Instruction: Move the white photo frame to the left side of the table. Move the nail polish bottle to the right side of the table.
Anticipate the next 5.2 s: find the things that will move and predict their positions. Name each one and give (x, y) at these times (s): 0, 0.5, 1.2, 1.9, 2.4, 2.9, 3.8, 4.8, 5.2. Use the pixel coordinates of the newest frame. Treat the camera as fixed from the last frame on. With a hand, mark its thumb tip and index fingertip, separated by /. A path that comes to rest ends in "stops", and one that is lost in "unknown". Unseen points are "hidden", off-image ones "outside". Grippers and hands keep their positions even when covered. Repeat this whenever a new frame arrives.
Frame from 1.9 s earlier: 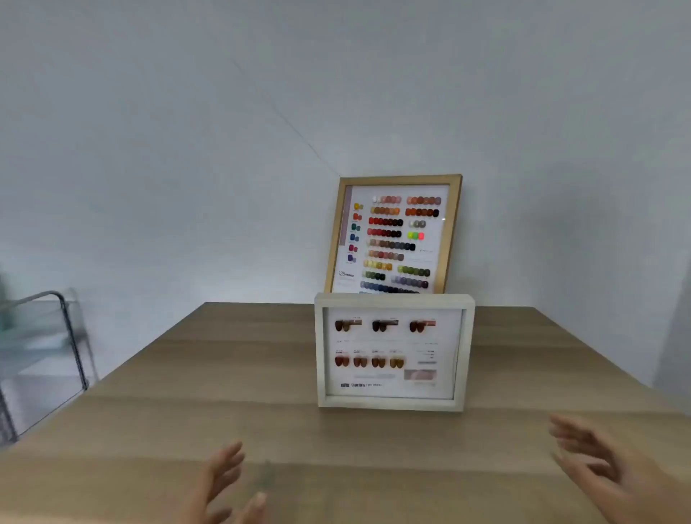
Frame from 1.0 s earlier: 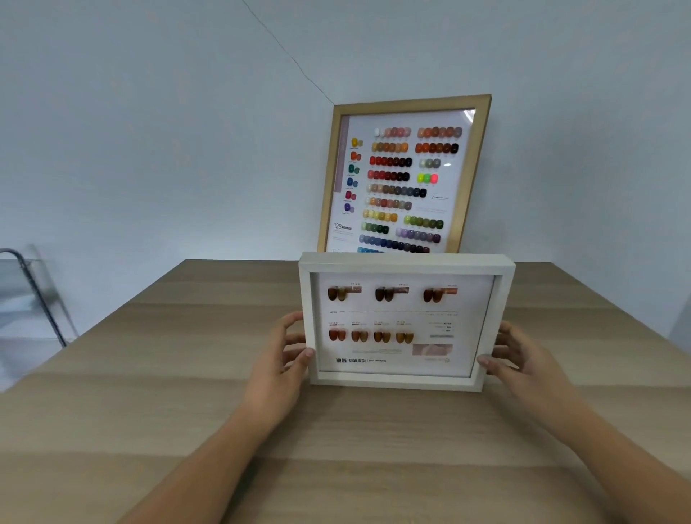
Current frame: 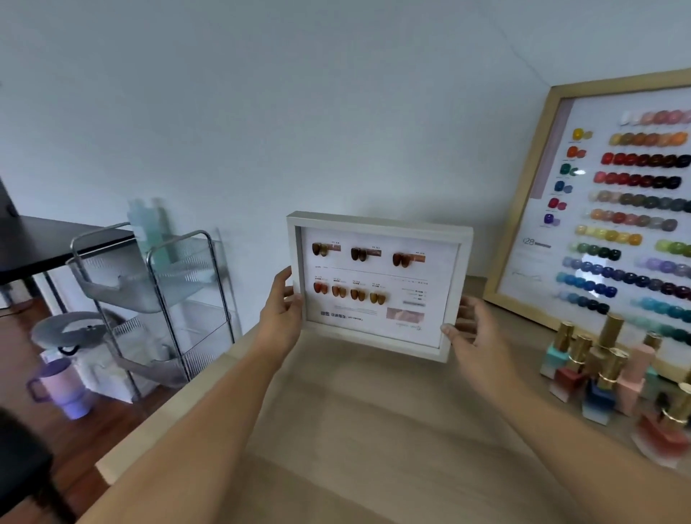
red nail polish bottle: (665, 431) (665, 431) (663, 429) (661, 428) outside outside outside stops
blue nail polish bottle: (601, 394) (601, 394) (601, 394) (601, 394) (601, 394) (601, 394) (601, 394) (575, 385) outside
left hand: (297, 293)/(295, 265) (297, 296)/(290, 274) (459, 333)/(463, 311) outside/(654, 410) outside outside outside (639, 412)/(617, 403) outside
right hand: (440, 326)/(447, 297) (425, 324)/(433, 297) (615, 375)/(643, 381) outside outside outside outside outside outside

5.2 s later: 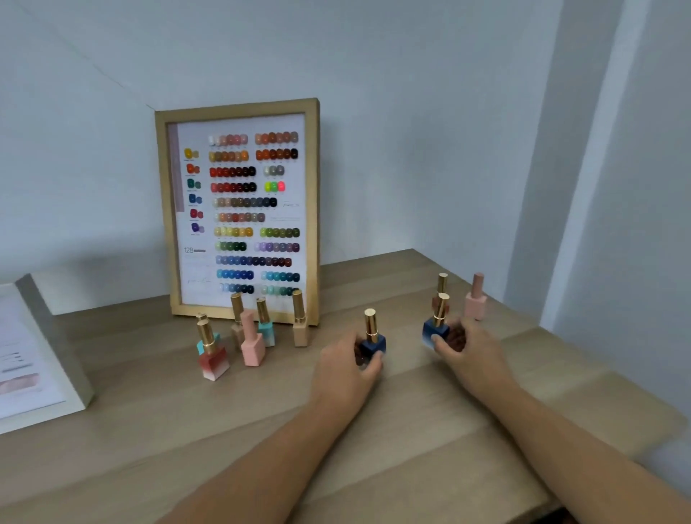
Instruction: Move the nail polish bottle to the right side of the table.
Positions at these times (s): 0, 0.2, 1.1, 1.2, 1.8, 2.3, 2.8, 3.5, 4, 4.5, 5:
blue nail polish bottle: (373, 341) (439, 326) (474, 318) stops
blue nail polish bottle: (436, 326) (503, 323) (513, 315) stops
red nail polish bottle: (213, 358) (213, 358) (213, 358) (213, 358) (213, 358) (213, 353) (238, 347) (441, 329) (448, 324) stops
pink nail polish bottle: (252, 345) (252, 345) (252, 345) (252, 345) (252, 345) (253, 344) (281, 336) (520, 332) stops
left hand: (380, 351)/(372, 343) (447, 337)/(437, 332) (455, 335)/(447, 328) (434, 341)/(427, 334) (220, 369)/(207, 364) (225, 360)/(207, 358) (247, 359)/(237, 353) (448, 338)/(439, 330) (457, 333)/(445, 326) (437, 335)/(421, 323) (282, 349)/(270, 338)
right hand: (432, 338)/(439, 335) (499, 331)/(509, 333) (523, 324)/(541, 311) (519, 327)/(532, 317) (267, 361)/(270, 338) (244, 350)/(254, 332) (269, 350)/(281, 330) (504, 341)/(519, 331) (504, 344)/(521, 330) (479, 349)/(491, 338) (316, 345)/(325, 324)

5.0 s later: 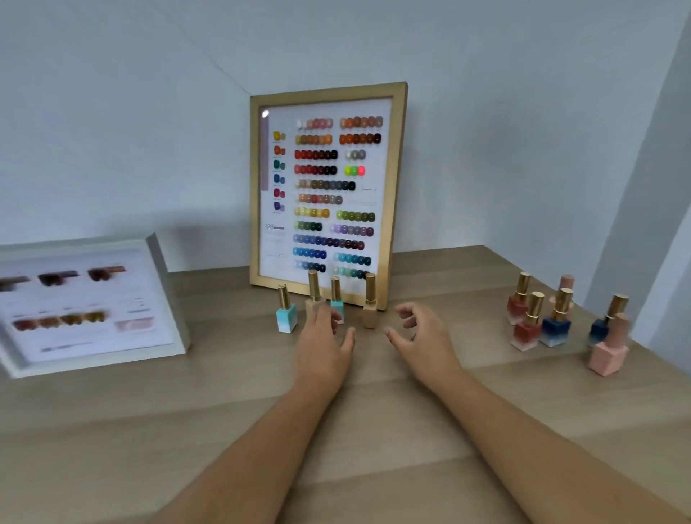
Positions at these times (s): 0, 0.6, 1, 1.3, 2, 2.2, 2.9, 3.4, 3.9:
turquoise nail polish bottle: (286, 314) (285, 313) (299, 312) (362, 322) (553, 350) stops
beige nail polish bottle: (369, 309) (369, 304) (379, 307) (432, 324) (624, 370) (624, 370) (636, 367) stops
left hand: (352, 326)/(342, 315) (295, 317)/(277, 306) (304, 320)/(294, 313) (370, 329)/(359, 322) (562, 364)/(551, 350) (564, 363)/(552, 348) (478, 345)/(463, 336) (326, 321)/(310, 311) (318, 305)/(309, 293)
right hand: (385, 327)/(394, 309) (361, 314)/(372, 296) (368, 319)/(379, 301) (419, 336)/(428, 319) (602, 385)/(619, 364) (602, 384)/(622, 362) (539, 374)/(560, 360) (363, 335)/(373, 316) (330, 311)/(336, 290)

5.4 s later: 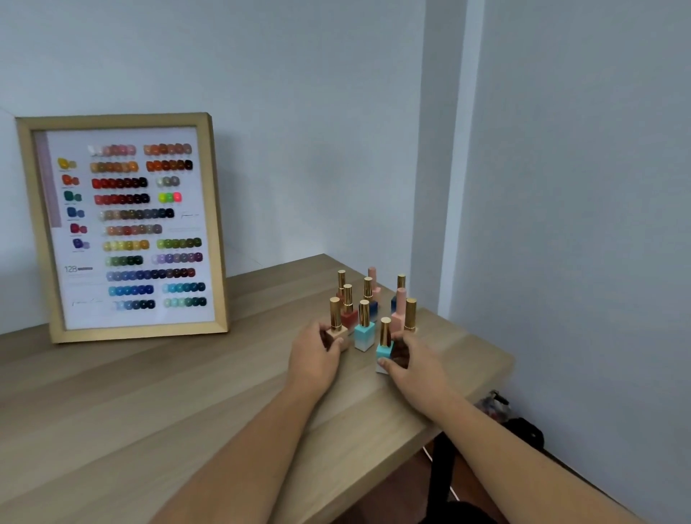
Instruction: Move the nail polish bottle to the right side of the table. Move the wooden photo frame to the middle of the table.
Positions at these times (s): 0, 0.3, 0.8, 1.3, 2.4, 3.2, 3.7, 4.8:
wooden photo frame: (130, 228) (130, 228) (130, 228) (130, 228) (137, 226) (116, 218) (121, 220) (122, 218)
turquoise nail polish bottle: (384, 351) (384, 349) (381, 342) (377, 334) stops
left hand: (343, 335)/(334, 325) (345, 335)/(335, 324) (301, 316)/(287, 307) (152, 279)/(137, 270) (50, 279)/(38, 265) (31, 286)/(12, 272) (38, 282)/(18, 266) (53, 327)/(32, 307)
right hand: (376, 359)/(383, 332) (376, 359)/(382, 328) (335, 326)/(342, 307) (230, 267)/(239, 244) (214, 253)/(220, 245) (206, 232)/(208, 226) (206, 233)/(210, 226) (214, 285)/(224, 269)

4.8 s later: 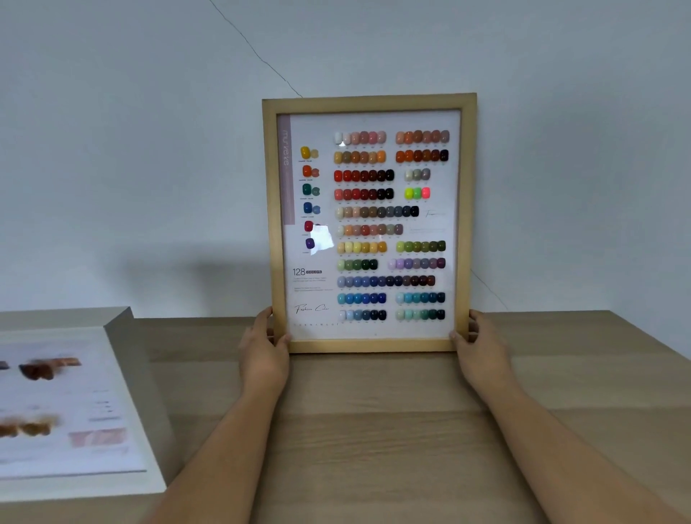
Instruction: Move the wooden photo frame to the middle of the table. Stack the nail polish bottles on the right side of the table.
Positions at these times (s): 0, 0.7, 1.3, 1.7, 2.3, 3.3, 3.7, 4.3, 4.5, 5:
wooden photo frame: (371, 224) (369, 224) (370, 220) (367, 220) (364, 221) (339, 231) stops
left hand: (285, 334)/(274, 306) (285, 333)/(267, 305) (279, 335)/(270, 285) (279, 332)/(263, 287) (285, 341)/(262, 303) outside outside outside outside outside
right hand: (452, 330)/(467, 308) (453, 329)/(477, 306) (456, 330)/(469, 289) (456, 329)/(475, 292) (463, 342)/(475, 309) outside outside outside outside outside

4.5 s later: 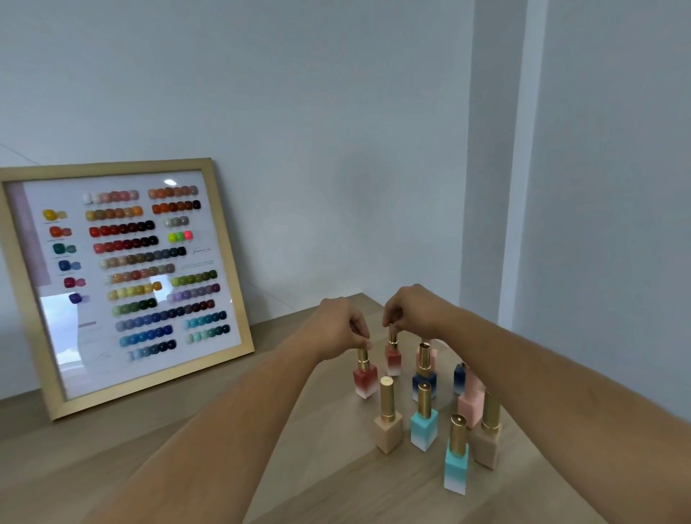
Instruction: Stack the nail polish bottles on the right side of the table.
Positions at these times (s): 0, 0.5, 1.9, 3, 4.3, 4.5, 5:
red nail polish bottle: (393, 357) (395, 305) (386, 307) (381, 303) stops
blue nail polish bottle: (424, 377) (424, 377) (424, 377) (424, 377) (398, 362) (382, 337) (374, 319)
blue nail polish bottle: (460, 376) (460, 376) (460, 376) (460, 376) (463, 354) (446, 327) (393, 313)
red nail polish bottle: (365, 375) (363, 319) (372, 310) (368, 306) (374, 292) (374, 292) hidden
left hand: (371, 346)/(368, 338) (365, 297)/(363, 295) (377, 318)/(371, 312) (372, 312)/(357, 305) (401, 335)/(401, 331) (386, 313)/(384, 310) (375, 300)/(375, 295)
right hand: (392, 328)/(385, 325) (396, 286)/(392, 283) (387, 314)/(385, 304) (386, 307)/(388, 301) (461, 333)/(457, 328) (447, 305)/(442, 303) (393, 295)/(386, 289)

